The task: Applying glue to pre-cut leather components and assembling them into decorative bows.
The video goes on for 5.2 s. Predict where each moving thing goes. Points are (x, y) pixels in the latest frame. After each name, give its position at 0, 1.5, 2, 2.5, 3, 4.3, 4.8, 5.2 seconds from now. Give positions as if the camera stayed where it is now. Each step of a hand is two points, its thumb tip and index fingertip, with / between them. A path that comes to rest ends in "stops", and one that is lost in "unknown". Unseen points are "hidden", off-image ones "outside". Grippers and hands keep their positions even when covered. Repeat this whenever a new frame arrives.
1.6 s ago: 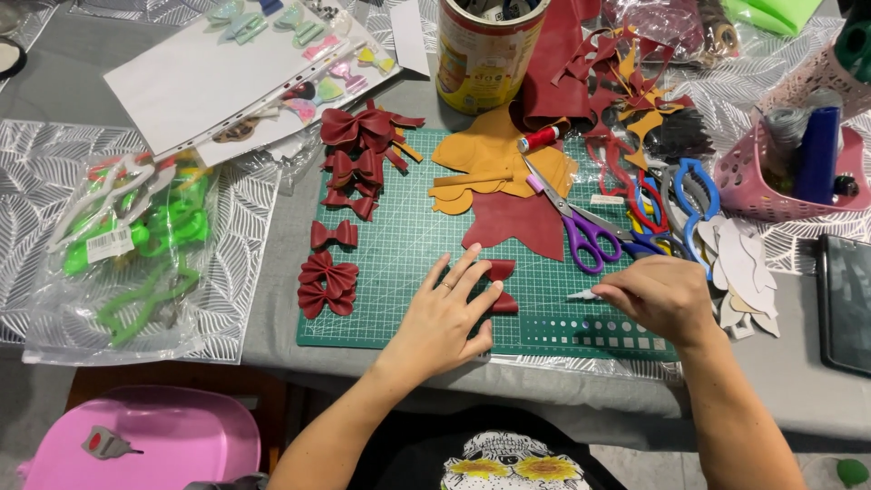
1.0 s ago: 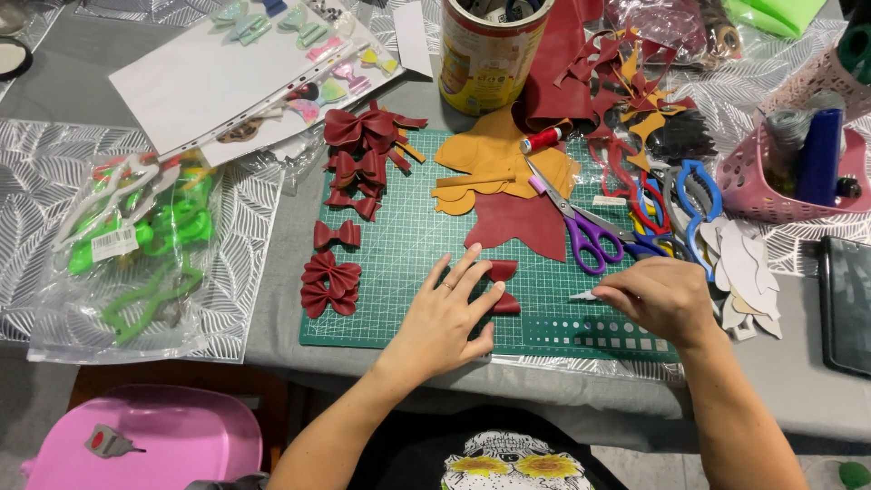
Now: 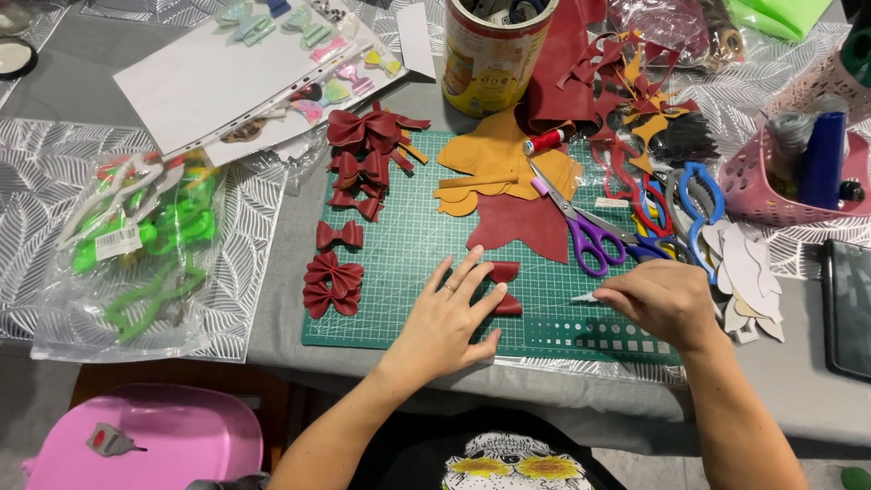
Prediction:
pink glue tube: (599, 297) (603, 293) (603, 293) (603, 293) (603, 293) (571, 269) (554, 278) (554, 277)
red leather bow: (502, 290) (424, 250) (427, 247) (420, 247) stops
red and yellow double-lobed leather bow piece: (475, 192) (472, 190) (488, 150) (512, 272) (518, 262) (504, 263) stops
left hand: (500, 329)/(503, 288) (424, 242)/(397, 220) (440, 249)/(434, 228) (483, 281)/(479, 277) (518, 312)/(538, 281) (503, 359)/(512, 288) stops
right hand: (594, 299)/(608, 293) (501, 170)/(501, 157) (533, 149)/(528, 138) (537, 308)/(532, 292) (627, 306)/(621, 270) (606, 245)/(602, 245) (571, 266)/(578, 257) (568, 268)/(575, 260)

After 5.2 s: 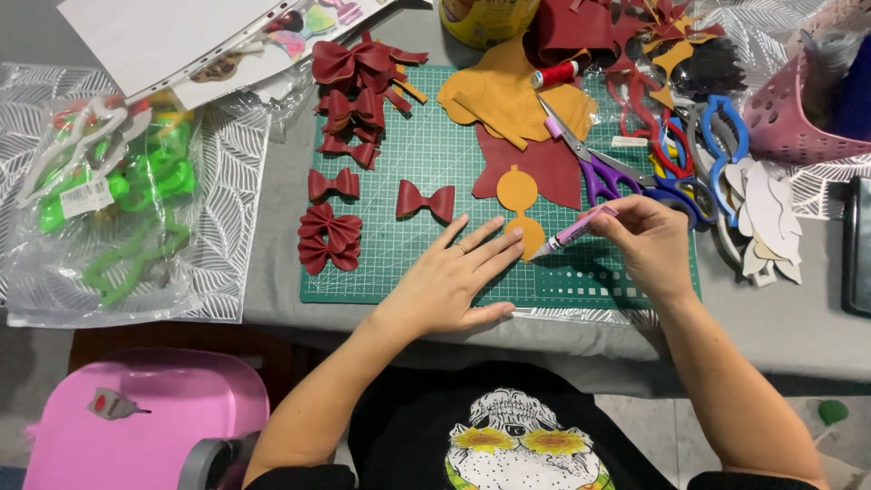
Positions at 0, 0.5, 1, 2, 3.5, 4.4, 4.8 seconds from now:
pink glue tube: (573, 229) (573, 230) (586, 223) (643, 231) stops
left hand: (516, 312)/(526, 245) (516, 312)/(526, 246) (515, 282)/(520, 241) (502, 259)/(505, 253) (507, 244)/(490, 256) (509, 234)/(517, 235) (506, 263)/(516, 233)
right hand: (586, 219)/(593, 210) (586, 218)/(594, 212) (613, 204)/(617, 195) (545, 260)/(541, 244) (536, 239)/(548, 253) (534, 242)/(545, 250) (538, 239)/(548, 245)

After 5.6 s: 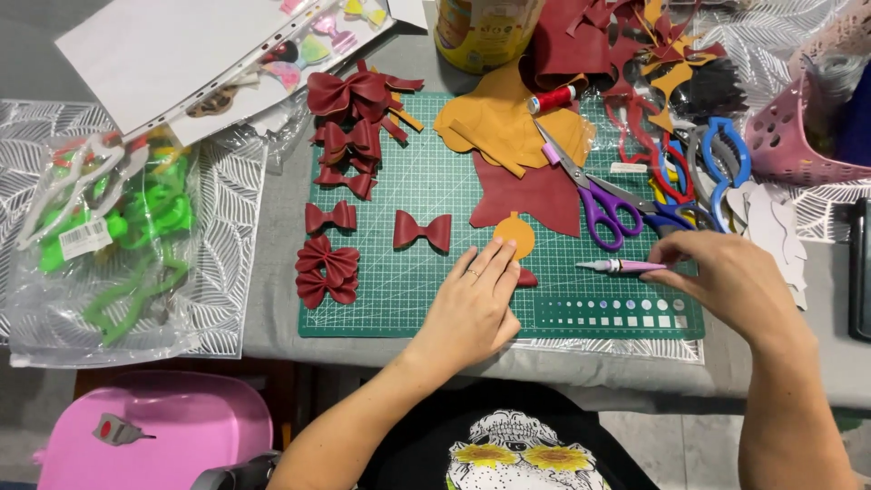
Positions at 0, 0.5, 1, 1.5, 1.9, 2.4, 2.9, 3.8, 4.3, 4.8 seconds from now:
pink glue tube: (625, 265) (617, 190) (559, 184) (555, 183) (554, 183) (557, 181) (622, 234) (644, 262) stops
right hand: (645, 279)/(657, 267) (650, 183)/(649, 178) (582, 167)/(586, 161) (574, 168)/(579, 163) (576, 166)/(583, 161) (580, 165)/(587, 161) (656, 234)/(657, 224) (535, 272)/(530, 272) (536, 240)/(538, 224) (517, 247)/(526, 226)

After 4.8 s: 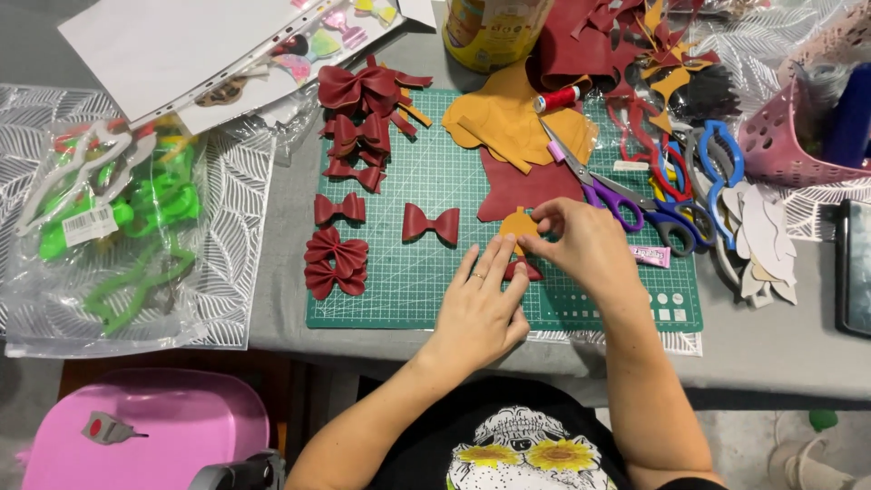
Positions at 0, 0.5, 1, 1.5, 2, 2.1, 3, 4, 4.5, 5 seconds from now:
red and yellow double-lobed leather bow piece: (520, 249) (517, 250) (525, 255) (531, 258) (530, 259) (530, 258) (531, 257) (533, 258) stops
left hand: (519, 307)/(522, 268) (519, 307)/(520, 268) (524, 305)/(523, 267) (530, 312)/(530, 270) (528, 314)/(531, 269) (529, 314)/(531, 268) (528, 313)/(532, 268) (539, 308)/(530, 256) (537, 297)/(531, 256) (531, 260)/(525, 251)
right hand: (528, 244)/(535, 223) (518, 246)/(528, 222) (542, 235)/(539, 225) (545, 243)/(541, 241) (545, 243)/(540, 241) (546, 244)/(541, 243) (551, 246)/(542, 250) (558, 259)/(547, 258) (538, 277)/(541, 259) (542, 265)/(543, 258)

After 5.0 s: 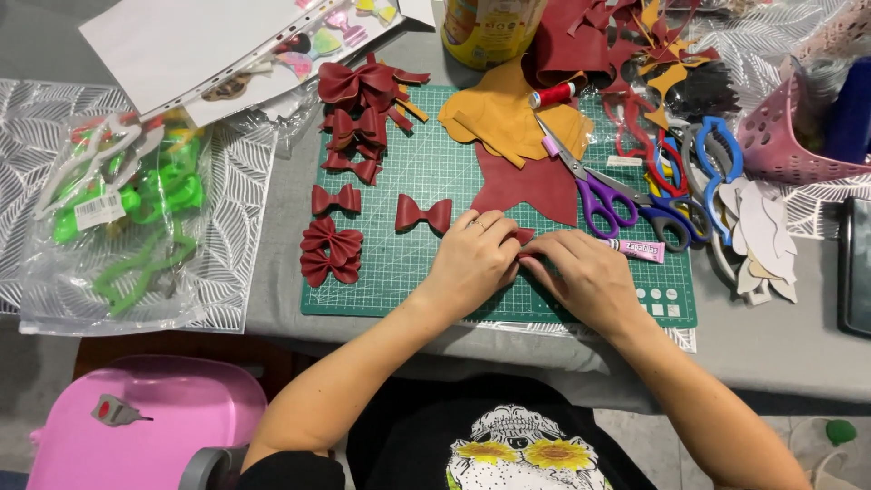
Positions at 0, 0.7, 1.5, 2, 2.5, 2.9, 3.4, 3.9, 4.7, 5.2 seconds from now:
pink glue tube: (633, 248) (633, 248) (633, 248) (633, 248) (626, 250) (622, 263) (610, 236) (557, 230) stops
red leather bow: (423, 214) (423, 214) (515, 244) (526, 249) (526, 249) (526, 249) (526, 249) (521, 250) stops
red and yellow double-lobed leather bow piece: (523, 246) (502, 282) (434, 302) (456, 297) (474, 299) (502, 292) (497, 287) stops
left hand: (517, 253)/(512, 244) (491, 284)/(498, 277) (431, 304)/(435, 299) (449, 300)/(451, 296) (468, 302)/(463, 295) (499, 294)/(501, 284) (497, 288)/(500, 281) (502, 284)/(498, 279) stops
right hand: (526, 257)/(527, 250) (547, 242)/(533, 227) (532, 272)/(528, 225) (647, 262)/(651, 227) (646, 266)/(650, 237) (647, 272)/(649, 256) (635, 228)/(634, 222) (573, 222)/(583, 213) stops

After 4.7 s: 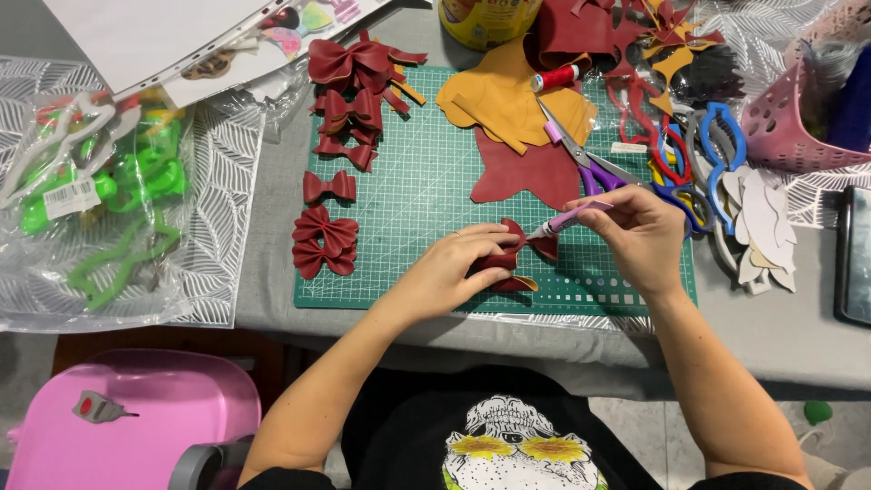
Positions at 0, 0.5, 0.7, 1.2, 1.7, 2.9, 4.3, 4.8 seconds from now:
pink glue tube: (566, 219) (571, 221) (572, 221) (626, 204) (612, 233) hidden hidden (634, 251)
red and yellow double-lobed leather bow piece: (504, 272) (504, 272) (504, 272) (504, 274) (498, 276) (535, 221) (516, 237) (514, 239)
left hand: (509, 274)/(505, 268) (509, 274)/(505, 267) (509, 274)/(505, 266) (505, 275)/(502, 271) (498, 276)/(494, 277) (526, 222)/(515, 225) (511, 233)/(493, 247) (511, 241)/(489, 218)
right hand: (575, 212)/(584, 202) (577, 214)/(586, 203) (579, 214)/(589, 202) (666, 191)/(663, 184) (633, 246)/(638, 232) (551, 224)/(558, 191) (534, 241)/(536, 223) (531, 243)/(534, 222)

